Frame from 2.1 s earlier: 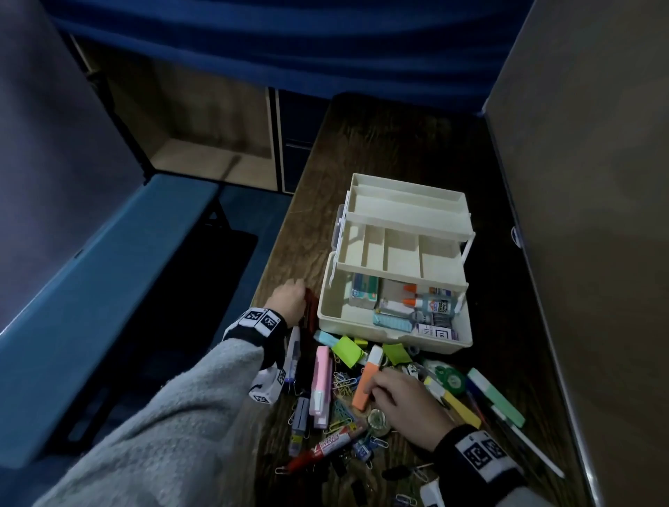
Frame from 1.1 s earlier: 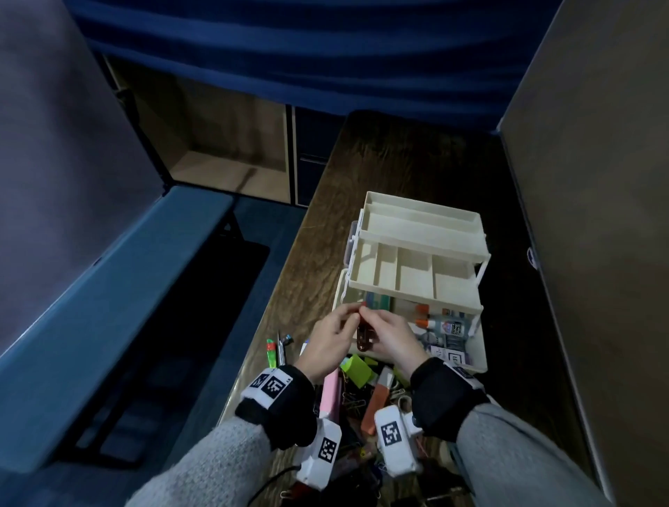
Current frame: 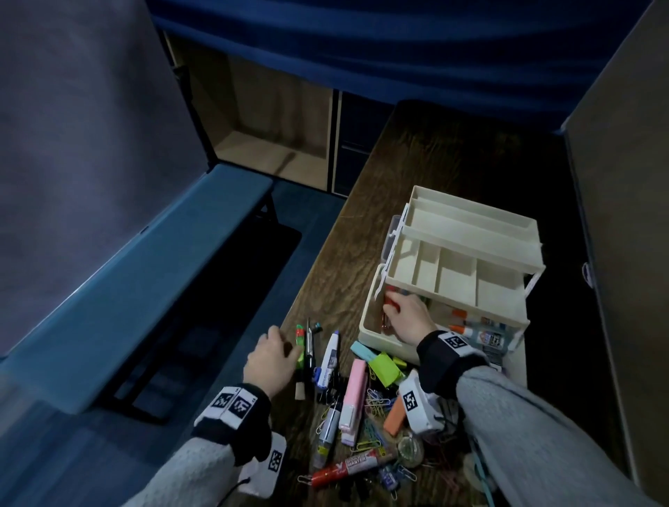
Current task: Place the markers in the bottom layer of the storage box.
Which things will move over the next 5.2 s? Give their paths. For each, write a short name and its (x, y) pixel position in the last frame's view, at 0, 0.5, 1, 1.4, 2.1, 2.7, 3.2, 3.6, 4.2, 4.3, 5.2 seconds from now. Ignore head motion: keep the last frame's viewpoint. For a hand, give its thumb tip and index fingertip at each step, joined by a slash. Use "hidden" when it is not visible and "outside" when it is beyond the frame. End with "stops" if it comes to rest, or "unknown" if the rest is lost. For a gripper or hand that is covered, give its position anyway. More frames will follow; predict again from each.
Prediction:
white pen with blue cap: (329, 359) (329, 359) (329, 353) (329, 353) (381, 304) hidden hidden hidden hidden hidden hidden
green and red pen: (300, 350) (304, 340) (304, 342) (301, 344) (304, 334) hidden hidden hidden hidden hidden (381, 298)
left hand: (303, 343)/(285, 342) (314, 353)/(290, 341) (301, 354)/(291, 348) (302, 354)/(295, 353) (305, 345)/(301, 339) (380, 318)/(371, 310) (393, 313)/(390, 304) (373, 317)/(386, 309) (379, 313)/(377, 314) (394, 312)/(387, 306) (389, 325)/(383, 326)
right hand: (386, 303)/(385, 294) (382, 301)/(385, 301) (313, 356)/(335, 353) (323, 355)/(335, 359) (385, 305)/(375, 308) (408, 316)/(396, 307) (389, 300)/(377, 295) (388, 320)/(367, 314) (465, 358)/(449, 354) (466, 359)/(450, 354) (470, 363)/(452, 360)

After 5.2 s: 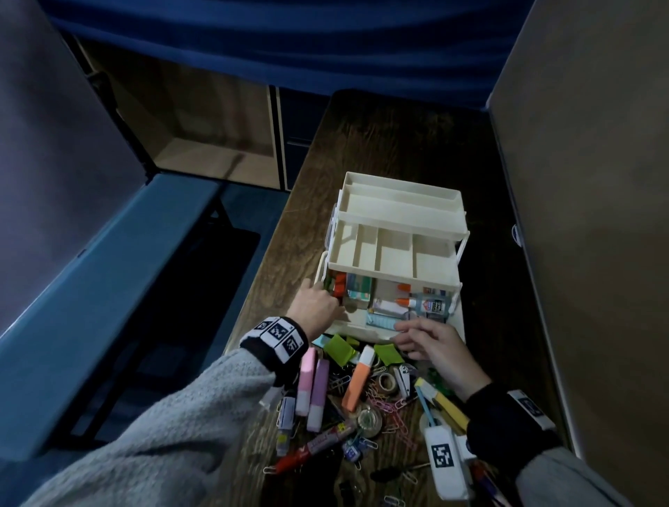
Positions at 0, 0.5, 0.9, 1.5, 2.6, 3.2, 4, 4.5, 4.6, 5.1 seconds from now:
red marker: (316, 446) (316, 446) (329, 434) (296, 364) (271, 384) (277, 370) (365, 293) (377, 309) (378, 311) (379, 315)
gray marker with black cap: (285, 416) (285, 416) (284, 419) (282, 423) (282, 420) (281, 396) (375, 305) (381, 318) (382, 320) (379, 324)
left hand: (338, 308)/(334, 310) (282, 356)/(286, 359) (334, 449)/(320, 425) (306, 373)/(299, 372) (285, 410)/(264, 406) (286, 395)/(265, 404) (361, 309)/(358, 299) (355, 312)/(363, 305) (359, 318)/(366, 308) (374, 311)/(376, 305)
right hand: (410, 329)/(394, 329) (416, 404)/(406, 407) (405, 429)/(403, 436) (451, 444)/(466, 440) (415, 347)/(421, 356) (464, 437)/(466, 441) (423, 356)/(420, 354) (443, 333)/(439, 332) (443, 330)/(440, 328) (437, 330)/(434, 326)

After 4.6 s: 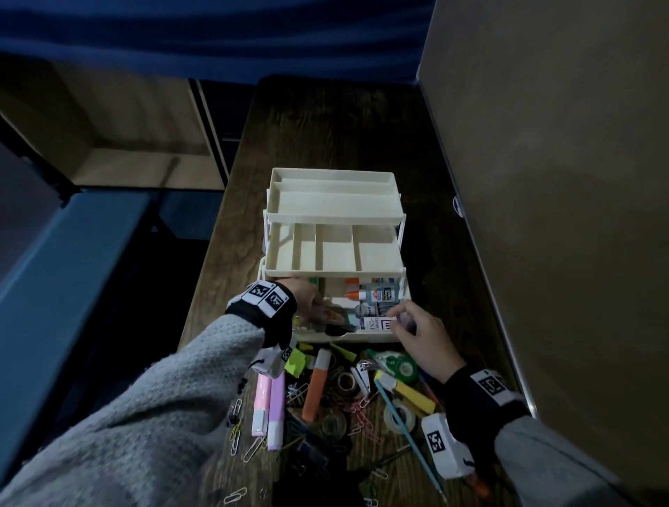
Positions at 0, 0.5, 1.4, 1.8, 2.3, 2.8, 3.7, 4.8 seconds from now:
red marker: (330, 309) (332, 313) (315, 317) stops
orange and blue glue stick: (479, 485) (479, 485) (479, 485) (479, 485) (479, 485) (479, 485) (343, 309) (324, 325)
left hand: (309, 321)/(316, 309) (324, 312)/(326, 304) (317, 317)/(313, 309) (314, 316)/(307, 309) (285, 310)/(288, 308) (272, 392)/(276, 393) (244, 394)/(250, 395) (224, 404)/(231, 405)
right hand: (391, 321)/(388, 320) (386, 322)/(382, 318) (327, 328)/(325, 322) (341, 326)/(323, 335) (367, 314)/(341, 311) (478, 424)/(460, 419) (347, 314)/(342, 301) (338, 333)/(324, 331)

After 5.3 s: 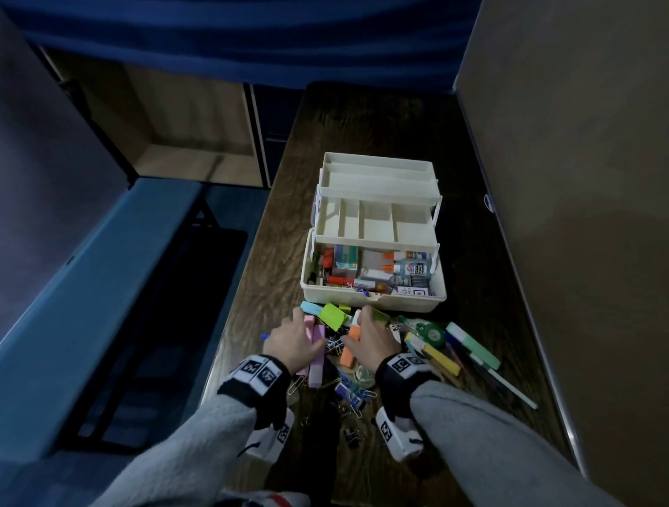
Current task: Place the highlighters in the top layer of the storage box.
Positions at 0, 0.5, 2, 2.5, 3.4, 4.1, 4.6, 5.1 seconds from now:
pink highlighter: (308, 332) hidden (443, 337) (446, 347) (328, 201) (344, 164) (331, 151) (317, 137)
purple highlighter: (317, 355) (311, 355) (440, 344) (402, 298) (328, 209) (344, 170) (296, 136) (324, 146)
orange highlighter: (351, 339) (389, 336) (489, 328) (484, 333) (412, 181) (422, 161) (428, 149) (432, 158)
light blue highlighter: (313, 308) (313, 308) hidden (481, 338) hidden (418, 152) (405, 163) (406, 166)
mint green highlighter: (474, 346) (474, 346) (467, 340) (467, 337) (401, 182) stops
yellow highlighter: (433, 354) (433, 354) (433, 354) (449, 361) (351, 192) (359, 187) stops
left hand: (325, 337)/(304, 325) (321, 352)/(302, 326) (431, 343)/(425, 336) (429, 346)/(433, 337) (334, 227)/(337, 216) (344, 184)/(342, 178) (310, 141)/(300, 152) (330, 146)/(326, 144)
right hand: (344, 333)/(361, 319) (388, 342)/(391, 330) (481, 346)/(488, 338) (473, 354)/(486, 340) (414, 189)/(415, 181) (413, 161)/(413, 163) (410, 153)/(411, 154) (416, 162)/(417, 162)

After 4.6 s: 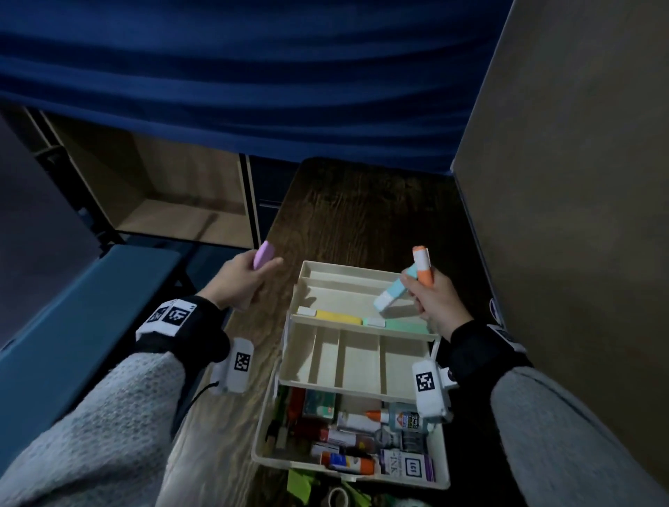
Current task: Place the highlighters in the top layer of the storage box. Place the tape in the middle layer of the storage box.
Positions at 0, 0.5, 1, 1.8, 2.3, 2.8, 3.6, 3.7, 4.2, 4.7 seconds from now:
pink highlighter: (306, 270) (290, 256) (321, 268) (343, 294) (315, 252) (343, 269) (341, 293) (344, 297) (333, 301) (333, 301)
purple highlighter: (262, 256) (296, 272) (326, 287) (339, 309) stops
orange highlighter: (423, 268) (429, 279) (411, 299) (381, 299) (387, 300) (394, 301) stops
light blue highlighter: (395, 290) (396, 295) (385, 311) (392, 314) stops
left hand: (282, 258)/(272, 265) (305, 266)/(301, 260) (329, 285)/(331, 272) (351, 307)/(340, 299) (322, 245)/(320, 269) (337, 269)/(344, 265) (355, 321)/(357, 301) (350, 317)/(349, 300) outside outside
right hand: (402, 276)/(403, 276) (410, 289)/(410, 287) (404, 304)/(404, 303) (391, 310)/(379, 283) (384, 315)/(385, 290) (399, 315)/(393, 298) (430, 425)/(420, 423) (439, 439)/(429, 435) outside outside

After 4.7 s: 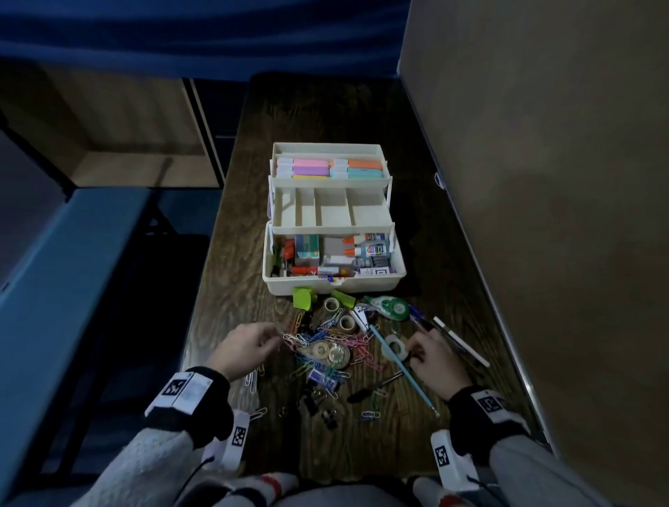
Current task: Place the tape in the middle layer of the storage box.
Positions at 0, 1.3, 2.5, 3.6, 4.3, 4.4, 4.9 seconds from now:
white tape roll: (394, 348) (383, 312) hidden hidden hidden (373, 216) (374, 213)
small cream-rimmed tape roll: (331, 305) hidden hidden hidden (364, 208) (366, 202) (361, 204)
purple tape roll: hidden hidden (366, 311) (366, 313) (382, 245) (382, 218) (370, 199)
left hand: (280, 337)/(281, 341) (346, 322)/(346, 313) (320, 311)/(326, 300) (313, 318)/(308, 311) (362, 213)/(359, 207) (363, 204)/(361, 199) (359, 202)/(359, 197)
right hand: (413, 358)/(410, 356) (385, 304)/(386, 297) (383, 344)/(384, 319) (376, 330)/(370, 310) (382, 253)/(386, 249) (379, 225)/(385, 223) (373, 201)/(371, 192)

